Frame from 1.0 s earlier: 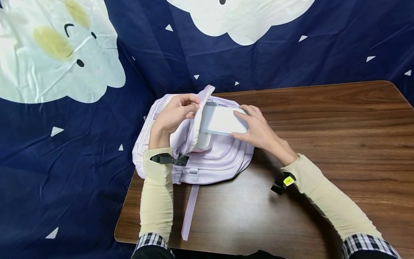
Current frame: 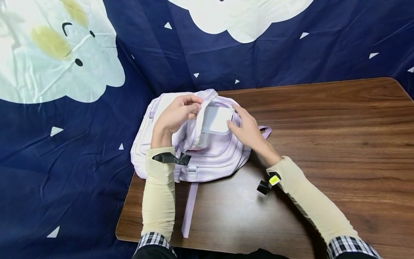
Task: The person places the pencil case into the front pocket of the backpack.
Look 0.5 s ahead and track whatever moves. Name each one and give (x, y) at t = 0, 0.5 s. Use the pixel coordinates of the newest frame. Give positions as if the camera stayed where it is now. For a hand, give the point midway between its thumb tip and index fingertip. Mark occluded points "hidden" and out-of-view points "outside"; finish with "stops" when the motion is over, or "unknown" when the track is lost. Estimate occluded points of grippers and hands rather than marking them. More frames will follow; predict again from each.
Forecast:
right hand: (223, 114) (232, 120)

